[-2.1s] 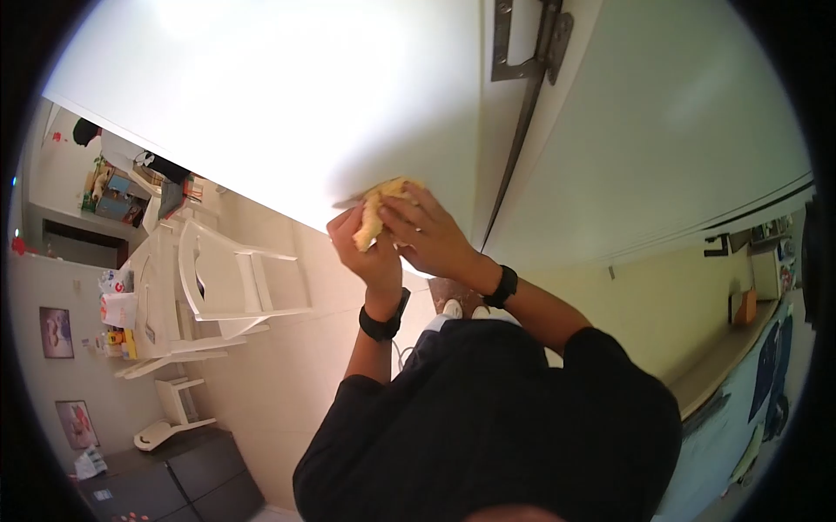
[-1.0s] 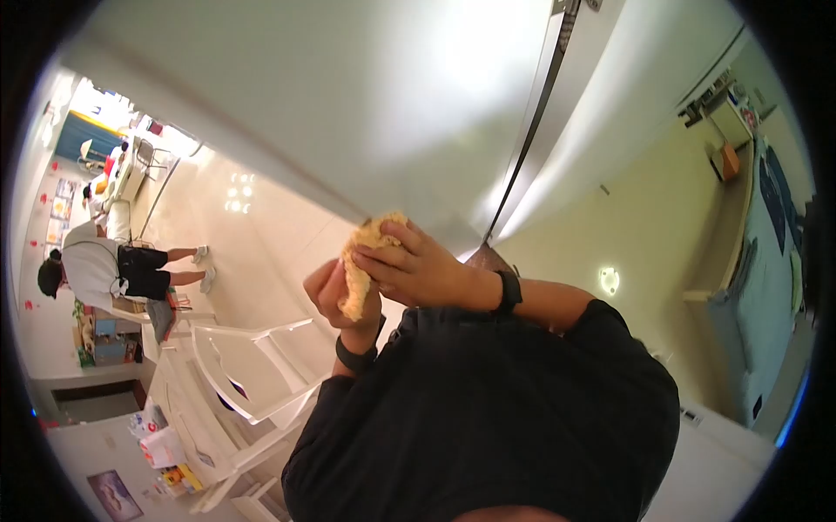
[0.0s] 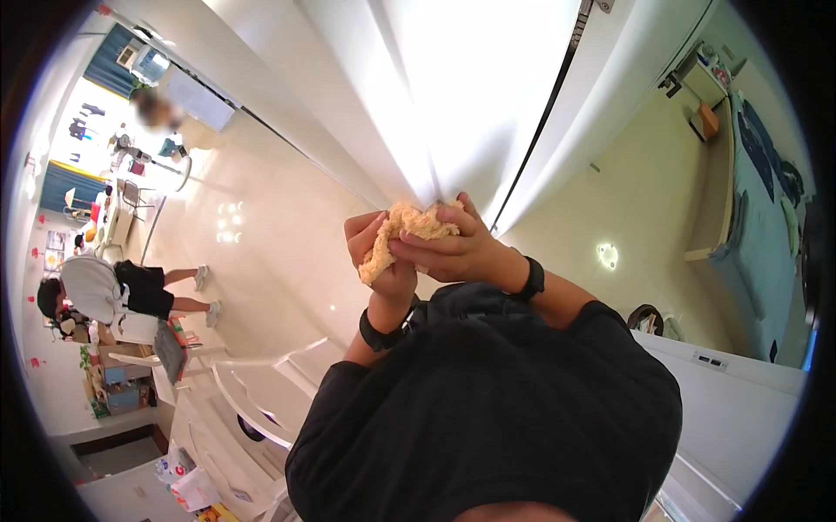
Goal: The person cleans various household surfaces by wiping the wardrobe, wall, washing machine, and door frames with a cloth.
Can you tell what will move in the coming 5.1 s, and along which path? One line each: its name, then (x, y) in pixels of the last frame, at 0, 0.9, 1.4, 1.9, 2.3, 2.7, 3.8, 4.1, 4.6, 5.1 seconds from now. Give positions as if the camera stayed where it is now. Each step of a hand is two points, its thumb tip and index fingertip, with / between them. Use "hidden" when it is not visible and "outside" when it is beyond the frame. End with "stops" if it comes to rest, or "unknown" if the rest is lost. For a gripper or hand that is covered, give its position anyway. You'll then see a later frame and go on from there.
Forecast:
yellow cloth: (404, 231) (378, 225) (282, 149) (304, 159) (265, 130) (295, 143) (209, 88) (249, 112) (201, 72) (253, 115)
left hand: (405, 232)/(380, 217) (376, 237)/(353, 207) (280, 166)/(270, 143) (298, 167)/(286, 145) (270, 134)/(266, 127) (280, 148)/(271, 130) (204, 87)/(202, 84) (243, 115)/(237, 107) (195, 79)/(186, 69) (249, 117)/(241, 106)
right hand: (408, 244)/(387, 248) (385, 238)/(367, 232) (283, 173)/(265, 147) (298, 177)/(296, 154) (264, 156)/(256, 134) (288, 168)/(297, 151) (211, 109)/(216, 94) (248, 126)/(250, 114) (204, 92)/(197, 80) (251, 138)/(250, 125)

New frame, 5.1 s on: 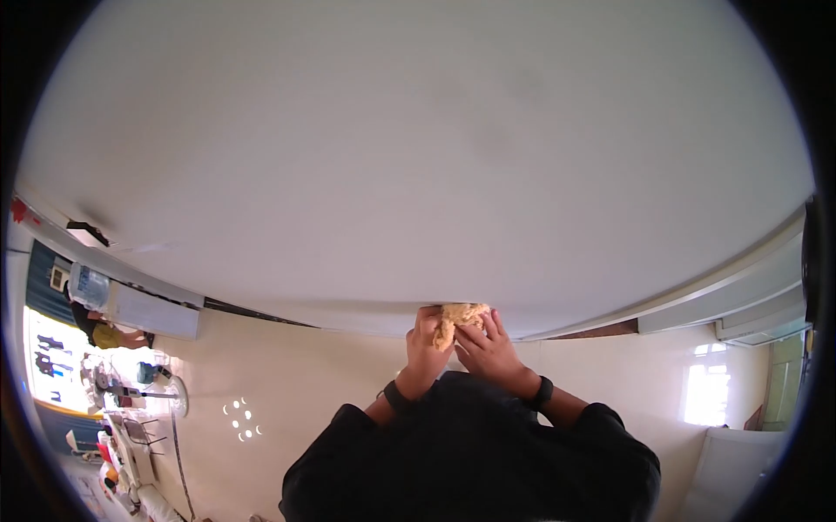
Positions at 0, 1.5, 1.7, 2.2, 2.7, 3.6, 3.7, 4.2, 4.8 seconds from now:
yellow cloth: (456, 318) (195, 289) (200, 285) (252, 303) (219, 288) (249, 296) (278, 304) (271, 308) (242, 300)
left hand: (454, 325)/(443, 315) (197, 297)/(191, 290) (195, 293)/(182, 282) (243, 312)/(232, 294) (205, 297)/(197, 284) (232, 315)/(221, 298) (253, 320)/(245, 306) (252, 334)/(242, 314) (222, 309)/(217, 296)
right hand: (460, 348)/(455, 333) (201, 321)/(190, 300) (209, 313)/(199, 294) (256, 322)/(248, 298) (231, 310)/(221, 296) (269, 312)/(255, 304) (301, 317)/(291, 311) (284, 316)/(278, 309) (250, 306)/(243, 298)

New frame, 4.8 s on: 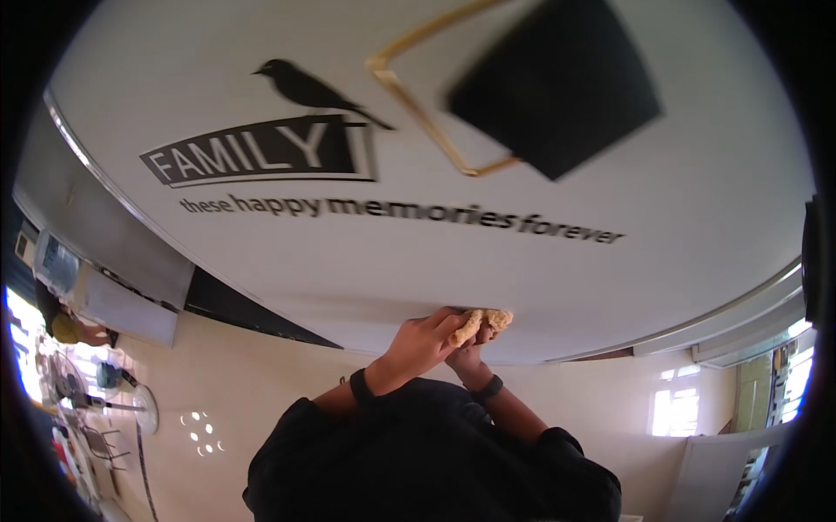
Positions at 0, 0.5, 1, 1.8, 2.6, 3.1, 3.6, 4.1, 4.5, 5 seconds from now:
yellow cloth: (481, 322) (313, 309) (280, 292) (224, 272) (187, 269) (202, 274) (200, 276) (208, 268) (227, 208) (265, 149)
left hand: (460, 337)/(466, 319) (289, 317)/(288, 300) (261, 300)/(256, 287) (207, 295)/(195, 274) (178, 279)/(173, 260) (188, 286)/(188, 262) (183, 283)/(182, 255) (196, 268)/(203, 248) (220, 220)/(228, 208) (257, 160)/(264, 149)
right hand: (438, 330)/(458, 319) (301, 324)/(302, 306) (285, 316)/(277, 295) (228, 307)/(215, 282) (200, 291)/(189, 280) (214, 297)/(206, 283) (211, 299)/(204, 281) (213, 280)/(211, 267) (216, 226)/(219, 211) (258, 161)/(264, 150)

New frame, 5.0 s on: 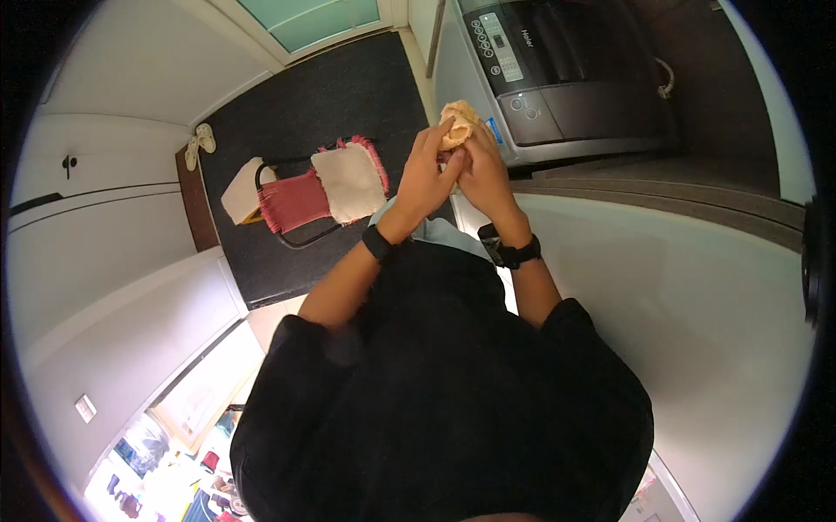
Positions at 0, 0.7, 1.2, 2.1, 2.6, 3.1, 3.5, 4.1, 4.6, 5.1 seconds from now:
yellow cloth: (457, 123) (543, 79) outside (551, 21) (546, 19) (548, 18) (550, 18) (556, 91) (580, 101) (548, 89)
left hand: (462, 158)/(452, 122) (517, 89)/(526, 77) (470, 9)/outside (543, 24)/(544, 21) (537, 23)/(540, 23) (548, 44)/(549, 46) (542, 24)/(537, 24) (531, 83)/(544, 78) (556, 91)/(566, 88) (520, 84)/(526, 75)
right hand: (454, 152)/(453, 125) (507, 92)/(529, 70) (471, 2)/outside (530, 27)/(552, 22) (529, 29)/(547, 24) (547, 38)/(568, 35) (534, 18)/(555, 19) (521, 80)/(540, 86) (546, 89)/(554, 96) (517, 84)/(533, 82)

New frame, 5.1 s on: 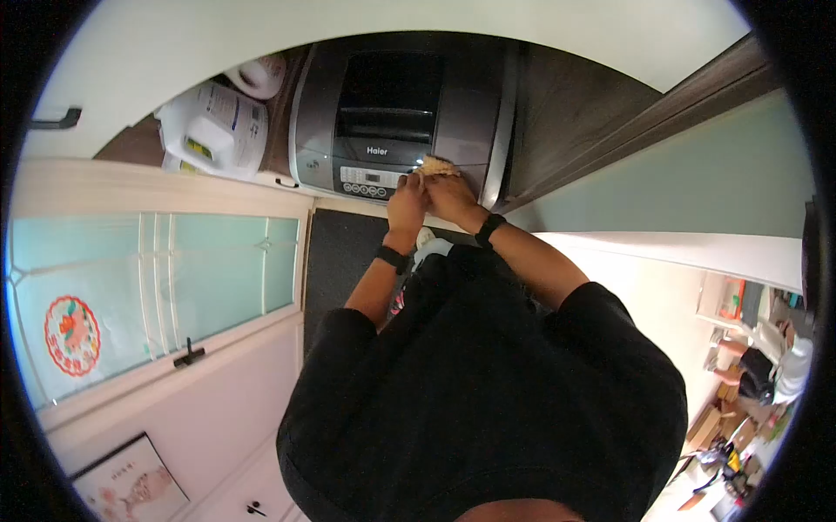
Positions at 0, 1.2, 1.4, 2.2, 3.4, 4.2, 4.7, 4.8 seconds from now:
yellow cloth: (436, 167) (389, 173) (329, 169) (324, 127) (414, 132) (407, 118) (402, 108) (392, 113)
left hand: (424, 189)/(417, 179) (378, 196)/(376, 180) (326, 186)/(321, 171) (313, 145)/(310, 134) (417, 94)/(422, 82) (436, 87)/(439, 75) (385, 124)/(380, 114) (377, 127)/(373, 120)
right hand: (425, 198)/(426, 181) (375, 203)/(381, 192) (325, 202)/(329, 188) (310, 152)/(317, 140) (419, 114)/(435, 103) (464, 98)/(476, 84) (379, 142)/(381, 124) (375, 145)/(380, 125)

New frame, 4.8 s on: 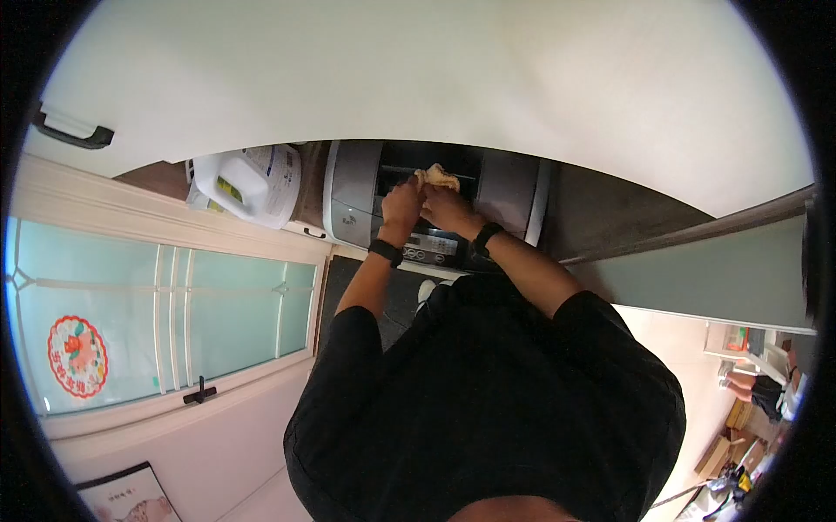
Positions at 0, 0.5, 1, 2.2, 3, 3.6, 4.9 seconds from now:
yellow cloth: (438, 177) (455, 179) (409, 187) (344, 256) (399, 270) (398, 270) (442, 282)
left hand: (421, 190)/(417, 183) (435, 195)/(434, 188) (396, 208)/(391, 199) (347, 273)/(339, 270) (393, 285)/(384, 274) (392, 283)/(385, 269) (436, 296)/(437, 287)
right hand: (421, 209)/(425, 189) (433, 212)/(437, 201) (406, 221)/(402, 204) (350, 282)/(347, 265) (394, 284)/(395, 272) (394, 284)/(396, 273) (438, 296)/(441, 287)

